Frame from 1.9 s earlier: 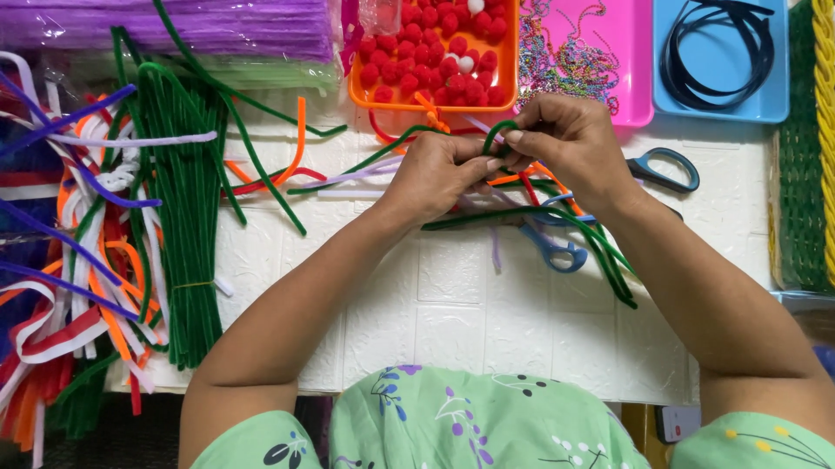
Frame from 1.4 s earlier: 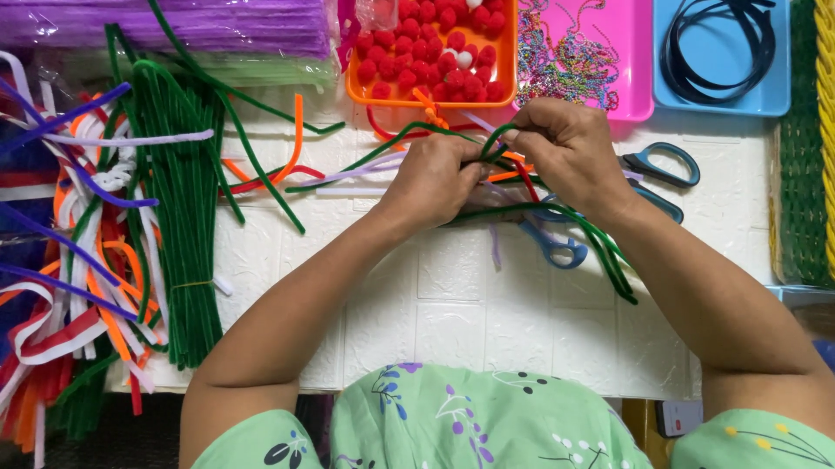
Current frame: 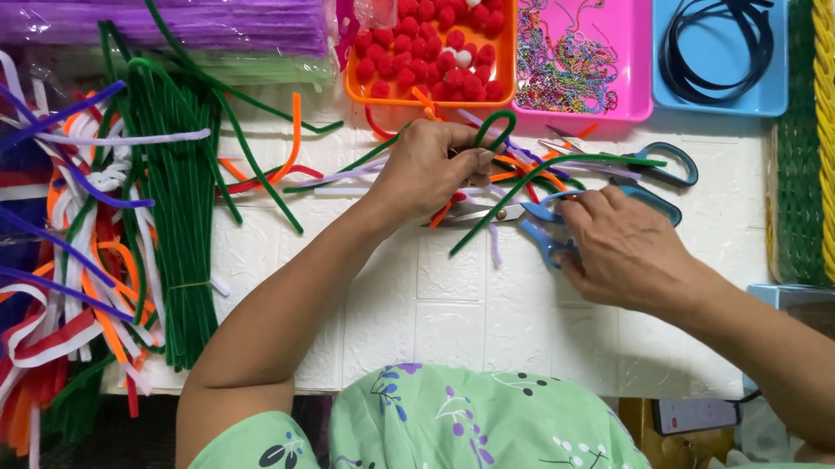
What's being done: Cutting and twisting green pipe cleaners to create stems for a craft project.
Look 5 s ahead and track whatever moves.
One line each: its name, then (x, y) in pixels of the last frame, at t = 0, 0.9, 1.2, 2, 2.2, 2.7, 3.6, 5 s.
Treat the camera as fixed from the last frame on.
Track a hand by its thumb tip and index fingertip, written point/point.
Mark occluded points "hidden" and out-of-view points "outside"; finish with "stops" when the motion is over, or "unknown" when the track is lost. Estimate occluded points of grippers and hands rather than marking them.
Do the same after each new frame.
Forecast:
short green pipe cleaner: (493, 126) (457, 98) (449, 90) (465, 94) (477, 108) (489, 112) (490, 112) (508, 235)
light blue scissors: (524, 215) (617, 214) (650, 193) (531, 175) (520, 164) (520, 154) (521, 154) (598, 133)
left hand: (489, 155)/(500, 152) (464, 130)/(476, 123) (455, 119)/(466, 113) (466, 121)/(480, 121) (478, 131)/(491, 133) (480, 139)/(491, 142) (483, 139)/(496, 137) (492, 228)/(487, 230)
right hand: (558, 256)/(565, 210) (679, 226)/(681, 212) (693, 260)/(711, 189) (587, 223)/(533, 232) (568, 201)/(513, 214) (573, 181)/(507, 204) (578, 175)/(513, 206) (601, 180)/(611, 170)

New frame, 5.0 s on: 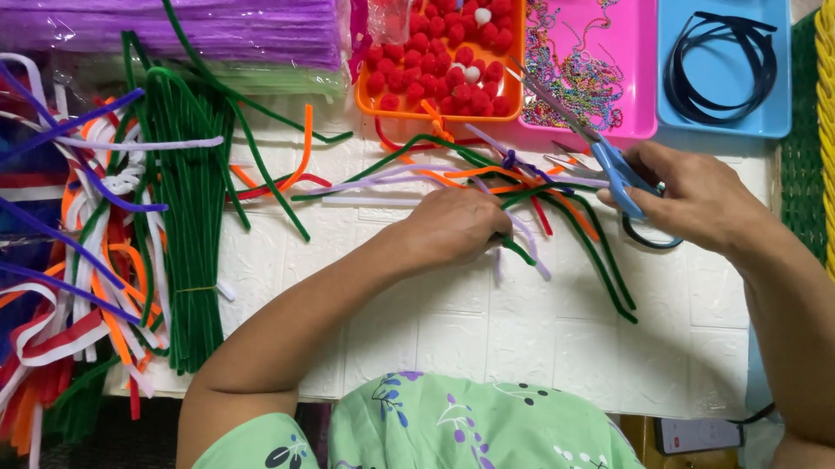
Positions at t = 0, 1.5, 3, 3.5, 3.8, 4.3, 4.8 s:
short green pipe cleaner: (511, 246) (466, 224) (471, 226) stops
light blue scissors: (603, 149) (656, 204) (602, 209) (602, 209) (602, 209) (603, 208) (635, 211)
dark teal scissors: (624, 194) (624, 194) (656, 185) hidden hidden hidden hidden
left hand: (496, 239)/(491, 241) (432, 218)/(428, 214) (443, 220)/(436, 223) (450, 223)/(455, 224) (451, 224)/(458, 222) (445, 224)/(440, 224) (446, 219)/(448, 223)
right hand: (606, 194)/(615, 185) (678, 250)/(707, 244) (696, 181)/(688, 164) unknown

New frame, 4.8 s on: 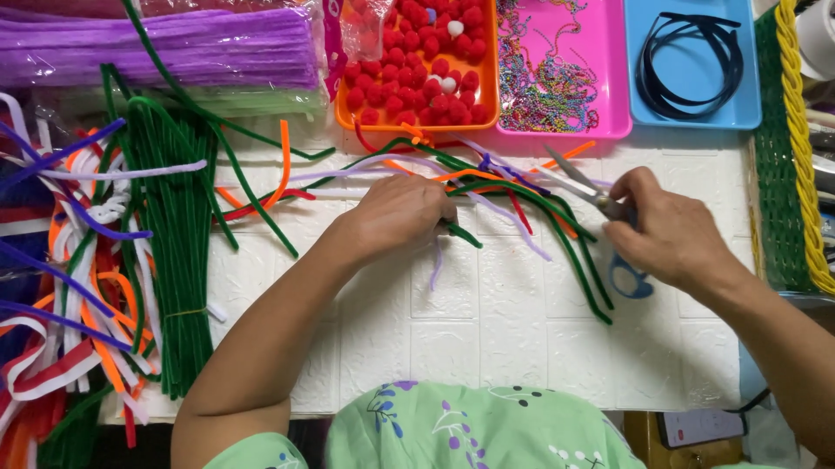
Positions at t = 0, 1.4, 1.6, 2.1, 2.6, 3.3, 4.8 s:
short green pipe cleaner: (459, 232) (488, 157) (489, 153) (482, 143) (479, 140) (486, 144) (472, 150)
light blue scissors: (612, 210) (688, 216) stops
left hand: (430, 228)/(432, 232) (491, 168)/(502, 174) (485, 153)/(499, 148) (486, 153)/(485, 145) (481, 146)/(482, 152) (491, 153)/(496, 151) (474, 142)/(484, 163)
right hand: (613, 223)/(620, 200) (505, 150)/(503, 140) (531, 144)/(523, 132) (497, 148)/(498, 137) (497, 146)/(494, 140) (496, 158)/(485, 130) (508, 145)/(488, 158)

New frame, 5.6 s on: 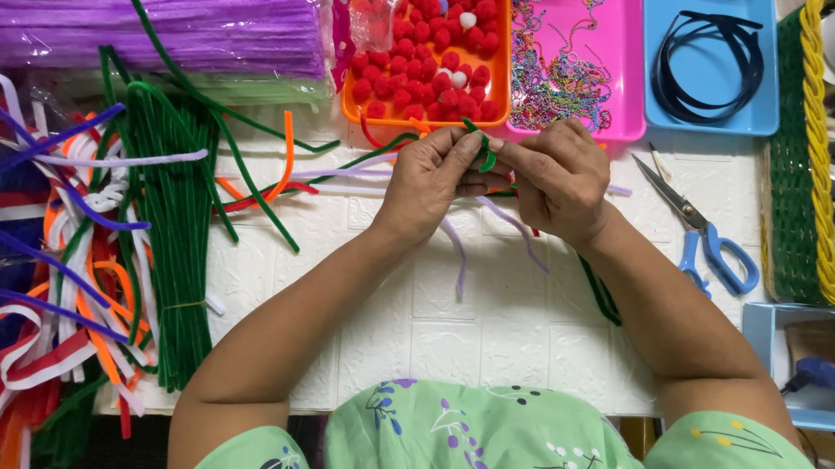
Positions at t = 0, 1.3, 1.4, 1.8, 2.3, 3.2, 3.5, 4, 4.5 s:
short green pipe cleaner: (483, 147) (482, 139) (481, 138) (482, 141) (487, 147) (488, 171) (508, 161) (510, 172) (508, 174)
left hand: (480, 134)/(494, 149) (483, 143)/(498, 121) (480, 144)/(495, 125) (484, 132)/(503, 106) (479, 150)/(480, 166) (483, 182)/(476, 191) (500, 163)/(496, 189) (511, 166)/(523, 180) (502, 154)/(523, 179)
right hand: (522, 151)/(493, 146) (503, 141)/(497, 140) (504, 135)/(482, 130) (499, 151)/(493, 171) (504, 150)/(500, 160) (488, 170)/(489, 165) (514, 146)/(509, 149) (527, 142)/(525, 142) (529, 138)/(527, 140)

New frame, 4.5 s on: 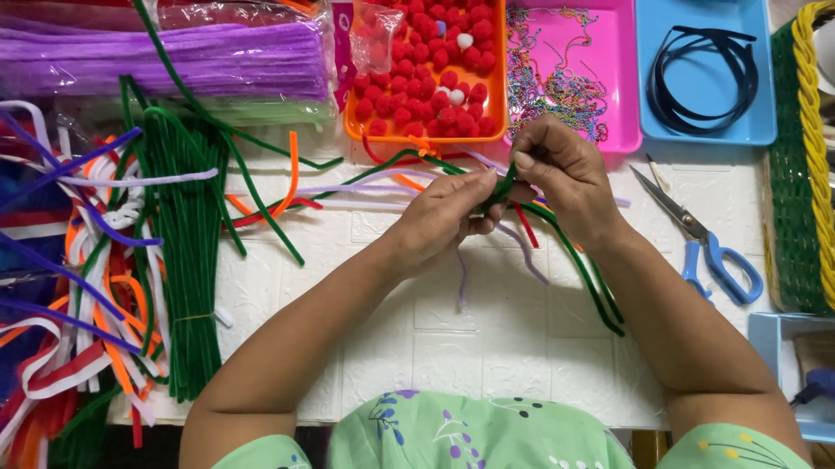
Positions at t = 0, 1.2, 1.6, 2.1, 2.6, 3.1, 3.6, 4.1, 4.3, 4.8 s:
short green pipe cleaner: (502, 188) (509, 207) (508, 205) (502, 184) (487, 162) stops
left hand: (496, 169)/(517, 193) (506, 199)/(525, 204) (511, 203)/(517, 209) (502, 187)/(505, 181) (489, 164)/(487, 155) (493, 169)/(493, 160) (493, 170)/(494, 166) (498, 174)/(498, 163) (498, 178)/(497, 165) (488, 168)/(488, 168)
right hand: (522, 153)/(520, 155) (522, 166)/(522, 164) (525, 169)/(524, 167) (521, 164)/(507, 137) (484, 180)/(495, 164) (499, 175)/(493, 170) (503, 170)/(501, 168) (505, 176)/(500, 169) (503, 176)/(496, 171) (504, 164)/(499, 134)

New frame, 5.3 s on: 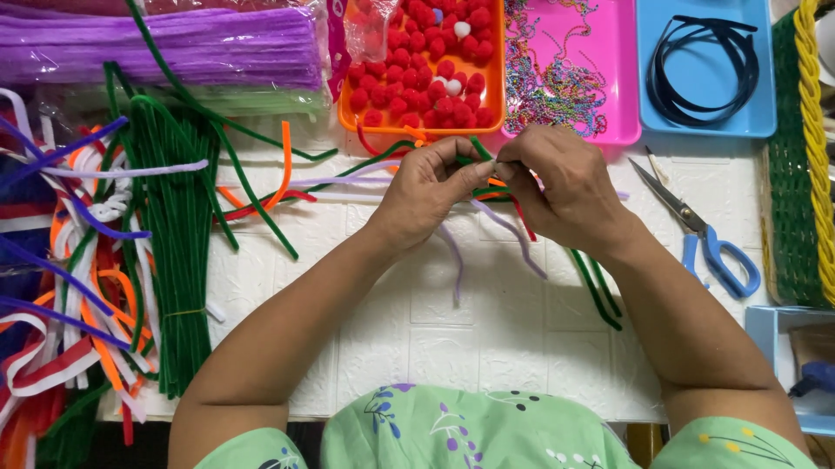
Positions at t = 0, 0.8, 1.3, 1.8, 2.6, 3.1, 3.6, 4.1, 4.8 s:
short green pipe cleaner: (488, 158) (507, 176) (500, 180) (495, 173) (498, 155) (491, 161) (486, 160) (502, 165) (498, 164)
left hand: (490, 165)/(490, 163) (495, 173)/(493, 137) (495, 163)/(507, 165) (504, 184)/(506, 158) (488, 170)/(486, 150) (485, 170)/(480, 152) (484, 161)/(491, 137) (487, 156)/(498, 146) (493, 169)/(495, 156)
right hand: (501, 163)/(499, 167) (524, 183)/(514, 190) (511, 169)/(516, 170) (523, 166)/(531, 168) (505, 156)/(509, 155) (499, 159)/(502, 163) (510, 155)/(508, 159) (513, 161)/(518, 166) (516, 154)/(520, 167)

